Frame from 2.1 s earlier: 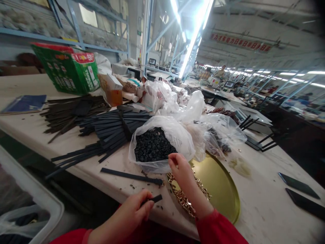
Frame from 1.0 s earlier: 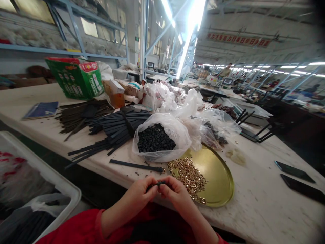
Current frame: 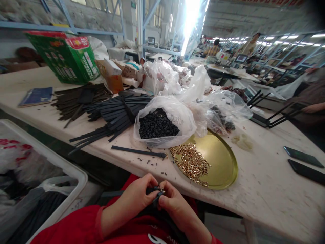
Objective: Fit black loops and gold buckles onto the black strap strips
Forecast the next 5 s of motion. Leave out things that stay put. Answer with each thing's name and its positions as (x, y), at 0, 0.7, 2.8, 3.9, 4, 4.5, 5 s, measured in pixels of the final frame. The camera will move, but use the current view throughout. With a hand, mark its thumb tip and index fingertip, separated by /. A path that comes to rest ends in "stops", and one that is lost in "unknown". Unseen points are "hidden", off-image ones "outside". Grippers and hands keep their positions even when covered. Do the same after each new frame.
black strap strip: (152, 190) (151, 203) (150, 156) (138, 152) stops
black strap strip: hidden hidden hidden (147, 175) (149, 178) (154, 183) (108, 156)
small black loop: (159, 195) (158, 206) hidden hidden hidden hidden hidden
left hand: (158, 192)/(156, 189) (159, 211)/(156, 206) (150, 157)/(148, 159) (148, 186)/(149, 190) (146, 182)/(150, 179) (143, 181)/(142, 186) (113, 134)/(110, 135)
right hand: (159, 200)/(162, 194) (162, 203)/(166, 201) unknown

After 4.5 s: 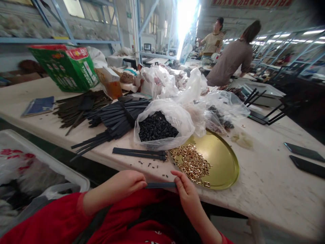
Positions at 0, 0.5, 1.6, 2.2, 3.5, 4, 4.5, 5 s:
black strap strip: (155, 185) (109, 161) (155, 156) (159, 184) (161, 167) (164, 183) (162, 190) (161, 190)
small black loop: hidden hidden (160, 155) (164, 182) hidden hidden hidden hidden
gold buckle: hidden hidden hidden hidden (167, 171) (172, 178) (165, 186) (162, 188)
left hand: (144, 183)/(143, 189) (112, 139)/(110, 140) (157, 158)/(156, 165) (157, 187)/(163, 176) (165, 171)/(165, 174) (163, 186)/(163, 194) (164, 193)/(167, 197) (166, 190)/(161, 195)
right hand: (177, 178)/(172, 174) (159, 185)/(156, 181) (163, 155)/(163, 153) (163, 183)/(162, 178) (169, 167)/(168, 161) (174, 178)/(171, 172) (165, 186)/(163, 183) (168, 184)/(166, 191)

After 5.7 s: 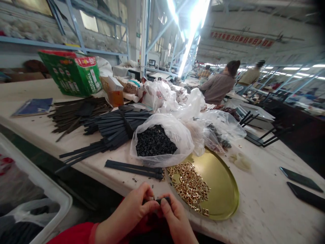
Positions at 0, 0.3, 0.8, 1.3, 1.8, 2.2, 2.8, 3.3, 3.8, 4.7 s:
black strap strip: (152, 201) (156, 183) (150, 170) (151, 198) (152, 208) (150, 212) (152, 218) (154, 232) (154, 238) (152, 235)
small black loop: hidden hidden (160, 165) (164, 196) (164, 213) (160, 220) (161, 221) hidden hidden hidden
gold buckle: (151, 199) hidden hidden hidden (159, 208) (163, 213) (172, 213) hidden hidden hidden
left hand: (159, 205)/(154, 203) (155, 182)/(156, 188) (151, 169)/(150, 173) (155, 201)/(155, 208) (158, 213)/(161, 205) (160, 215)/(155, 211) (159, 234)/(165, 220) outside/(162, 229) outside/(165, 235) outside
right hand: (161, 200)/(158, 207) (168, 149)/(165, 149) (161, 163)/(163, 163) (165, 197)/(166, 199) (173, 208)/(164, 211) (161, 224)/(163, 220) (164, 216)/(170, 213) (165, 234)/(164, 232) outside/(158, 243) (159, 238)/(155, 238)

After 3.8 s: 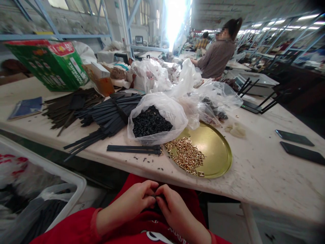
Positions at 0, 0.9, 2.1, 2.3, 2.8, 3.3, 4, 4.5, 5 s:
black strap strip: (155, 197) (154, 195) (133, 146) stops
black strap strip: hidden hidden hidden hidden (135, 159) (136, 158) (133, 167) (122, 171) (129, 163)
left hand: (153, 201)/(161, 192) (153, 198)/(152, 207) (109, 123)/(107, 124) (107, 123)/(106, 125) (151, 184)/(156, 179) (139, 158)/(142, 164) (142, 154)/(148, 154) (137, 147)/(142, 156) (140, 150)/(144, 151)
right hand: (159, 199)/(156, 198) (156, 194)/(153, 195) (154, 153)/(152, 148) (154, 157)/(151, 153) (144, 166)/(142, 165) (159, 129)/(157, 129) (164, 124)/(160, 123) (164, 123)/(161, 122) (158, 126)/(157, 126)

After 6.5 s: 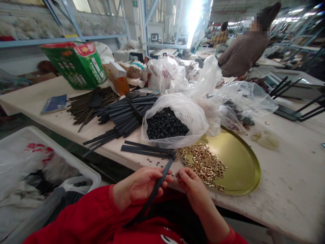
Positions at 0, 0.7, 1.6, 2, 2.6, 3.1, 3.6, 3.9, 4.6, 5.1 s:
black strap strip: (153, 195) (156, 191) (164, 186) (160, 192) (171, 189) (165, 191) (165, 193) (165, 195) (173, 200) (171, 177)
small black loop: (178, 174) (182, 179) (181, 179) (182, 182) (180, 183) (174, 189) (172, 190) (173, 193) hidden hidden
left hand: (166, 176)/(171, 172) (170, 182)/(176, 179) (163, 187)/(174, 185) (164, 188)/(173, 185) (169, 187)/(167, 194) (168, 188)/(166, 193) (166, 192)/(165, 195) (169, 194)/(166, 201) (167, 205)/(174, 188) (171, 180)/(172, 181)
right hand: (180, 171)/(180, 174) (182, 179)/(182, 173) (183, 181)/(181, 175) (184, 181)/(180, 175) (183, 184)/(182, 176) (177, 188)/(175, 183) (175, 191)/(173, 184) (175, 194)/(173, 188) (173, 202)/(173, 197) (185, 162)/(183, 161)

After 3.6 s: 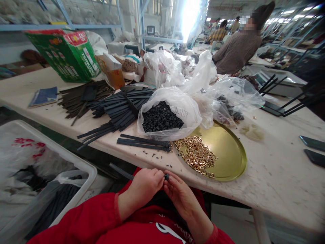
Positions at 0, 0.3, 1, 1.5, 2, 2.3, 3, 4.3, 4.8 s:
black strap strip: (160, 180) (160, 181) (167, 185) (165, 164) (162, 153) (163, 163) (168, 167) (167, 176) (165, 175)
gold buckle: hidden hidden hidden hidden (177, 144) (171, 168) (175, 170) (167, 174) (166, 173)
left hand: (161, 179)/(159, 182) (163, 180)/(160, 187) (161, 189)/(168, 175) (165, 166)/(166, 168) (163, 156)/(162, 162) (168, 166)/(170, 167) (168, 170)/(167, 176) (171, 177)/(165, 180) (170, 176)/(163, 178)
right hand: (169, 177)/(167, 172) (169, 180)/(167, 175) (167, 186)/(167, 183) (179, 151)/(177, 151) (177, 145)/(177, 149) (169, 168)/(171, 172) (176, 168)/(174, 172) (174, 173)/(169, 175) (170, 174)/(170, 177)

